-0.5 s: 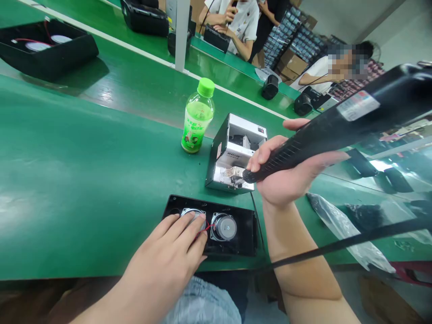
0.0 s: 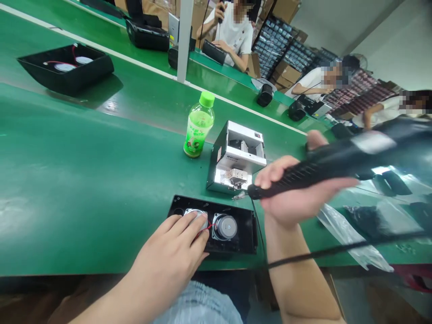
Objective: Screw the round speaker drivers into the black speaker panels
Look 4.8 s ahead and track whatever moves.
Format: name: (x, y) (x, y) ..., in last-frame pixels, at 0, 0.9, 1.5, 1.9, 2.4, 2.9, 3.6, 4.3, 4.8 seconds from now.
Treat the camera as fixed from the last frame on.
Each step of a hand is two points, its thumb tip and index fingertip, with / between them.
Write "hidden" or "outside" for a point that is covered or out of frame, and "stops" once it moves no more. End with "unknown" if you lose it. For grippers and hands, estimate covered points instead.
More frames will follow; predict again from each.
black electric screwdriver: (341, 162) (275, 242) (273, 257) (269, 278) (350, 174) (311, 140) (302, 179) (279, 175) (272, 175)
left hand: (206, 241)/(208, 231) (207, 244)/(209, 231) (206, 243)/(209, 232) (211, 248)/(208, 234) (196, 225)/(204, 214) (194, 231)/(197, 219) (194, 229)/(202, 217) (198, 220)/(204, 221) (200, 219)/(207, 221)
right hand: (395, 177)/(311, 131) (282, 232)/(272, 208) (256, 242)/(258, 223) (246, 253)/(229, 247) outside/(355, 134) (342, 138)/(289, 118) (380, 146)/(302, 150) (336, 167)/(266, 161) (323, 166)/(262, 162)

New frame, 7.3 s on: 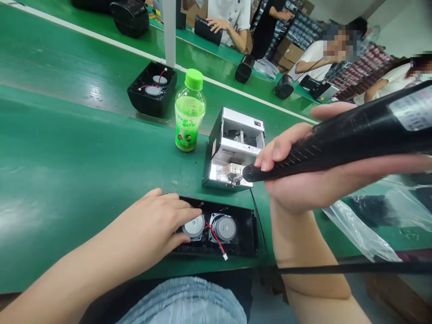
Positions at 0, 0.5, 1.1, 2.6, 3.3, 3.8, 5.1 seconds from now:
black electric screwdriver: (344, 137) (324, 133) (340, 121) (298, 287) (275, 253) (259, 278) (336, 126)
black speaker panel with two round drivers: (211, 228) (211, 228) (211, 228) (211, 228) (209, 228) (210, 229) (219, 232)
left hand: (186, 233)/(200, 221) (187, 232)/(199, 220) (187, 232)/(200, 220) (209, 249)/(210, 253) (189, 236)/(193, 232) (189, 237)/(195, 229) (208, 240)/(210, 233)

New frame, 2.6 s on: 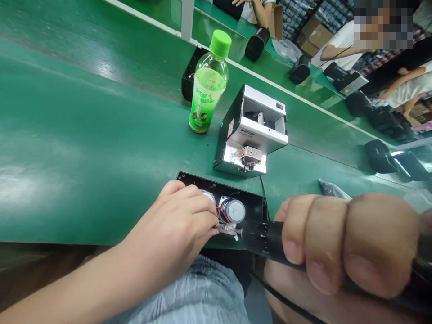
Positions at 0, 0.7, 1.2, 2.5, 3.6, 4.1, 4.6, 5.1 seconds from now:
black electric screwdriver: (344, 250) (304, 225) (290, 244) (404, 85) (274, 153) (260, 151) (268, 159) (305, 163)
black speaker panel with two round drivers: (220, 207) (218, 208) (219, 209) (230, 210) stops
left hand: (220, 224)/(220, 228) (198, 212)/(203, 209) (198, 214)/(205, 207) (219, 216)/(221, 211) (212, 228)/(216, 226) (211, 230)/(216, 225) (210, 229)/(216, 227) (201, 213)/(206, 206)

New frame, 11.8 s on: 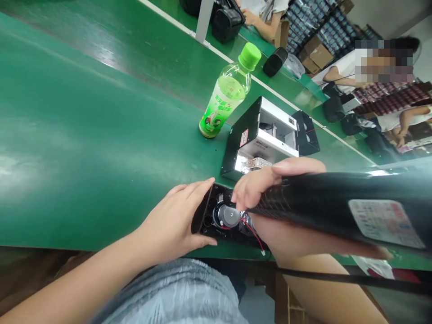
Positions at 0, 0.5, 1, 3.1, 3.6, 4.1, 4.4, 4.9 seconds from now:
black electric screwdriver: (334, 205) (372, 213) (431, 224) hidden hidden hidden (368, 194) (346, 189)
left hand: (212, 241)/(217, 180) (216, 239)/(210, 173) (219, 199)/(215, 211) (225, 220)/(222, 233) (222, 218)/(221, 230) (213, 233)/(203, 171) (215, 241)/(212, 180) (217, 242)/(214, 181)

